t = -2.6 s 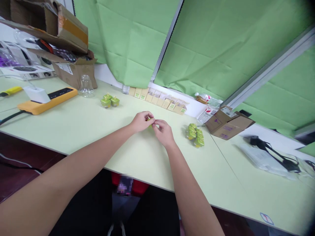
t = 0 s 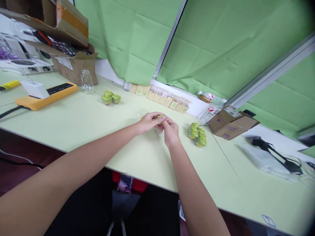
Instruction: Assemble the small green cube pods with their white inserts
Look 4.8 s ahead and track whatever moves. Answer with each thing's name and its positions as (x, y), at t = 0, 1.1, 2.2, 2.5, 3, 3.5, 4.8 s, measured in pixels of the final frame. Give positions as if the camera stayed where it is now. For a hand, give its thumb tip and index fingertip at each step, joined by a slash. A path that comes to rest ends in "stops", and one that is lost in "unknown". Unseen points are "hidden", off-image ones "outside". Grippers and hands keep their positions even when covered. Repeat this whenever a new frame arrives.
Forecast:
left hand: (165, 118)/(167, 117) (158, 113)/(158, 117) (157, 111)/(157, 120) (160, 113)/(159, 122) (161, 113)/(158, 120) (161, 113)/(158, 119) (165, 120)/(162, 118)
right hand: (161, 117)/(158, 118) (166, 120)/(168, 118) (161, 119)/(161, 119) (157, 122)/(157, 121) (158, 122)/(156, 119) (160, 120)/(159, 117) (162, 119)/(162, 118)

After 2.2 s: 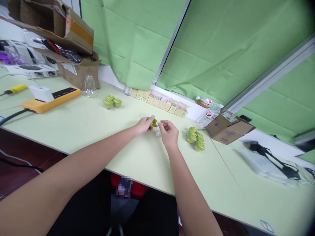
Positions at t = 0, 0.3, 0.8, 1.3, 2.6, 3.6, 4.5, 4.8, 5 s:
small green cube pod sleeve: (154, 123) (155, 125) (156, 125) (158, 122) (162, 121) stops
left hand: (157, 115)/(156, 124) (160, 117)/(159, 125) (160, 117)/(157, 124) (160, 117)/(158, 122) (164, 124)/(161, 122) stops

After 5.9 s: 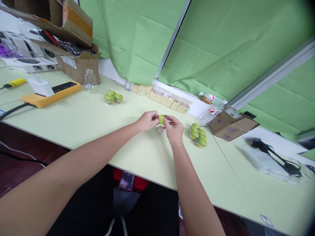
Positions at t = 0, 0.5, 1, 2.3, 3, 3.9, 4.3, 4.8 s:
small white insert: (161, 130) (161, 130) (161, 130) (161, 130) (161, 130) (166, 122) (165, 119) (165, 117)
left hand: (158, 122)/(158, 121) (158, 121)/(158, 121) (158, 121)/(159, 121) (164, 120)/(162, 120) (163, 120)/(163, 119) (158, 111)/(157, 114) stops

